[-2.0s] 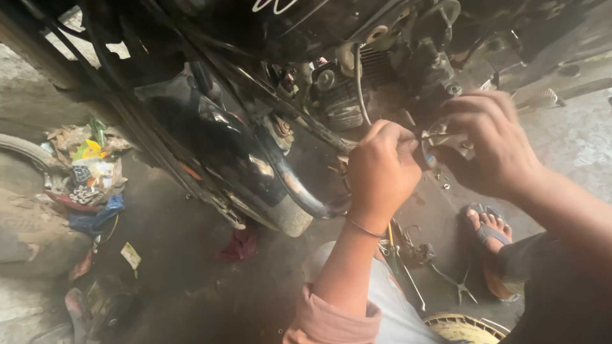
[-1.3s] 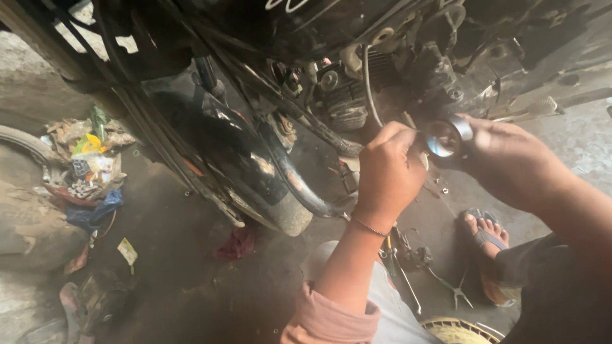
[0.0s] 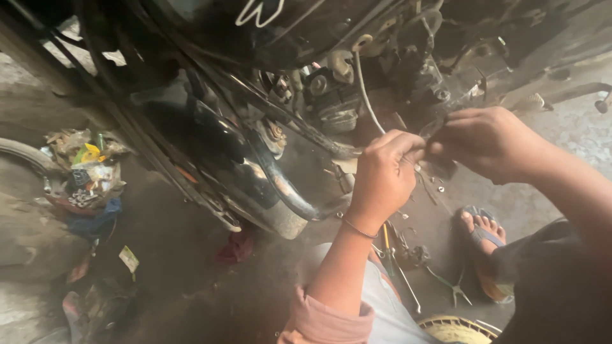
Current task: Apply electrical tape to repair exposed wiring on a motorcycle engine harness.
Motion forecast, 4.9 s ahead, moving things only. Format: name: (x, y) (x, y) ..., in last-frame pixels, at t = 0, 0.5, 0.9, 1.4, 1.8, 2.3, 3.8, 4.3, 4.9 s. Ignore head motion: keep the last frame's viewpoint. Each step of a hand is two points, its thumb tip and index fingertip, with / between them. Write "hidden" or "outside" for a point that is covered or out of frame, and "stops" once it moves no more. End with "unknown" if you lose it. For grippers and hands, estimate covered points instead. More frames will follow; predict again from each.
black electrical tape roll: (439, 163) (439, 166) (413, 131) (423, 145) (432, 157) (411, 112) (426, 110) (430, 127) (436, 149)
grey-sleeved wiring harness: (423, 142) (426, 138) (424, 146) (415, 132) (432, 130) (422, 137) (408, 128) (409, 113) (426, 122)
left hand: (417, 152)/(421, 144) (424, 163)/(433, 136) (401, 137)/(398, 110) (410, 130)/(409, 110) (416, 153)/(432, 125) (421, 124)/(395, 93) (417, 109)/(394, 91) (406, 118)/(399, 97) (416, 142)/(422, 127)
right hand: (438, 151)/(432, 145) (444, 146)/(444, 142) (447, 152)/(439, 146) (455, 139)/(430, 127) (449, 133)/(444, 124) (442, 123)/(442, 122) (449, 121)/(450, 137) (450, 111)/(453, 111) (450, 120)/(446, 92)

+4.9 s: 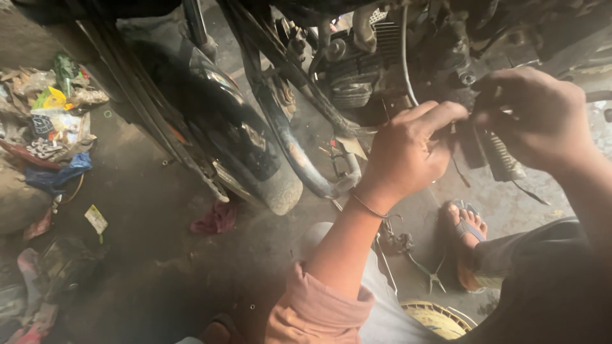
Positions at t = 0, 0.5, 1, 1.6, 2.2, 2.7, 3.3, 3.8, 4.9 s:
black electrical tape roll: (471, 144) (455, 123) (449, 103) (470, 146) (458, 102) (478, 142) (472, 154) (485, 149) (476, 152)
grey-sleeved wiring harness: (459, 114) (432, 107) (431, 103) (462, 114) (460, 129) (465, 106) (469, 131) (483, 122) (476, 134)
left hand: (448, 134)/(460, 119) (432, 117)/(447, 105) (445, 103)/(427, 79) (445, 135)/(464, 111) (447, 106)/(439, 82) (463, 119)/(460, 102) (455, 143)/(477, 112) (467, 138)/(482, 121) (471, 132)/(466, 135)
right hand: (480, 115)/(483, 84) (489, 108)/(489, 102) (475, 127)/(483, 129) (486, 111)/(489, 112) (494, 109)/(493, 121) (488, 110)/(498, 102) (496, 136)/(496, 106) (506, 125)/(518, 83) (494, 162)/(483, 162)

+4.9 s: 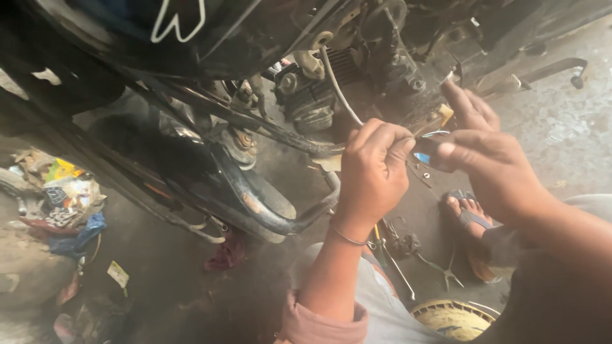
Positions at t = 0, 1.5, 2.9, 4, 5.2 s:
black electrical tape roll: (428, 151) (410, 128) (422, 152) (409, 121) (424, 121)
grey-sleeved wiring harness: (416, 138) (408, 134) (413, 138) (409, 142) (389, 136)
left hand: (410, 136)/(407, 140) (406, 135)/(401, 136) (407, 136)/(403, 137) (407, 145)/(400, 146) (392, 147)/(386, 143)
right hand: (446, 158)/(438, 159) (423, 158)/(432, 122) (423, 170)/(429, 150) (427, 125)/(428, 139) (439, 152)/(415, 120)

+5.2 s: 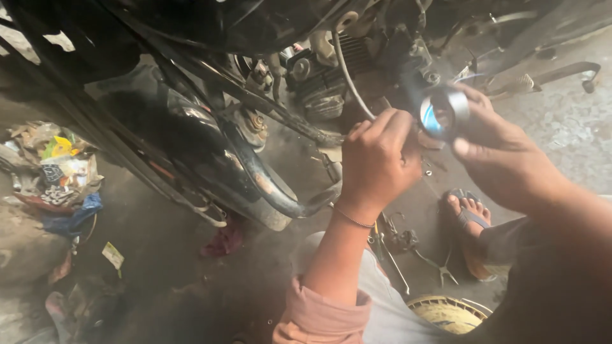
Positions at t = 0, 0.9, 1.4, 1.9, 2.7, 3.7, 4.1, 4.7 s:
black electrical tape roll: (444, 113) (425, 134) (418, 133) (434, 106) (429, 111) hidden hidden hidden
grey-sleeved wiring harness: (406, 127) (420, 117) (411, 117) (415, 124) (426, 120) (440, 99) (442, 106) (436, 105)
left hand: (409, 138)/(403, 134) (417, 122)/(408, 128) (403, 118)/(401, 117) (411, 136)/(409, 126) (422, 120)/(415, 123) (443, 102)/(436, 103) (449, 114)/(440, 111) (450, 113)/(432, 112)
right hand: (457, 145)/(434, 112) (425, 151)/(426, 117) (435, 164)/(422, 146) (438, 128)/(426, 110) (428, 139)/(433, 78) (444, 138)/(434, 87) (437, 152)/(431, 91) (428, 134)/(419, 123)

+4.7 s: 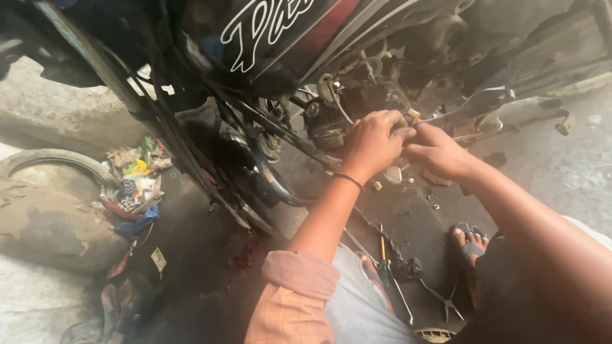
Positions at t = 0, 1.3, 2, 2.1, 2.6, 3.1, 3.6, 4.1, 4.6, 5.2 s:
grey-sleeved wiring harness: (407, 126) (423, 132) (402, 136) (405, 138) (406, 144) (408, 142) (412, 150) (415, 147) (405, 147) (407, 146)
left hand: (412, 129)/(401, 129) (421, 137)/(415, 118) (391, 138)/(392, 133) (395, 137)/(395, 135) (399, 145)/(397, 137) (407, 151)/(401, 130) (408, 157)/(394, 127) (417, 158)/(422, 160) (409, 155)/(412, 155) (409, 160)/(412, 156)
right hand: (406, 150)/(400, 143) (453, 170)/(455, 157) (437, 145)/(439, 137) (438, 145)/(438, 136) (445, 153)/(435, 137) (440, 151)/(437, 149) (432, 166)/(427, 165) (429, 169)/(428, 169) (418, 162)/(420, 149) (430, 168)/(433, 154)

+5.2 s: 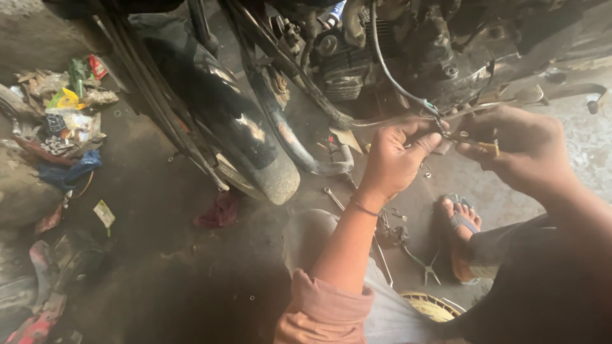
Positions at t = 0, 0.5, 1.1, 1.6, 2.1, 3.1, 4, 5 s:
black electrical tape roll: hidden hidden hidden hidden hidden (441, 130) (439, 123) (413, 124)
grey-sleeved wiring harness: (437, 117) (436, 117) (435, 120) (436, 120) (435, 122) (411, 132) (411, 128) (398, 126)
left hand: (439, 136)/(445, 131) (435, 134)/(445, 123) (439, 138)/(443, 126) (437, 136)/(440, 127) (441, 133)/(442, 121) (430, 140)/(426, 125) (430, 139)/(425, 139) (403, 141)/(393, 134)
right hand: (462, 148)/(469, 130) (473, 136)/(469, 127) (473, 124)/(466, 128) (475, 136)/(469, 139) (468, 148)/(463, 147) (441, 152)/(446, 135) (436, 136)/(449, 132) (418, 135)/(431, 123)

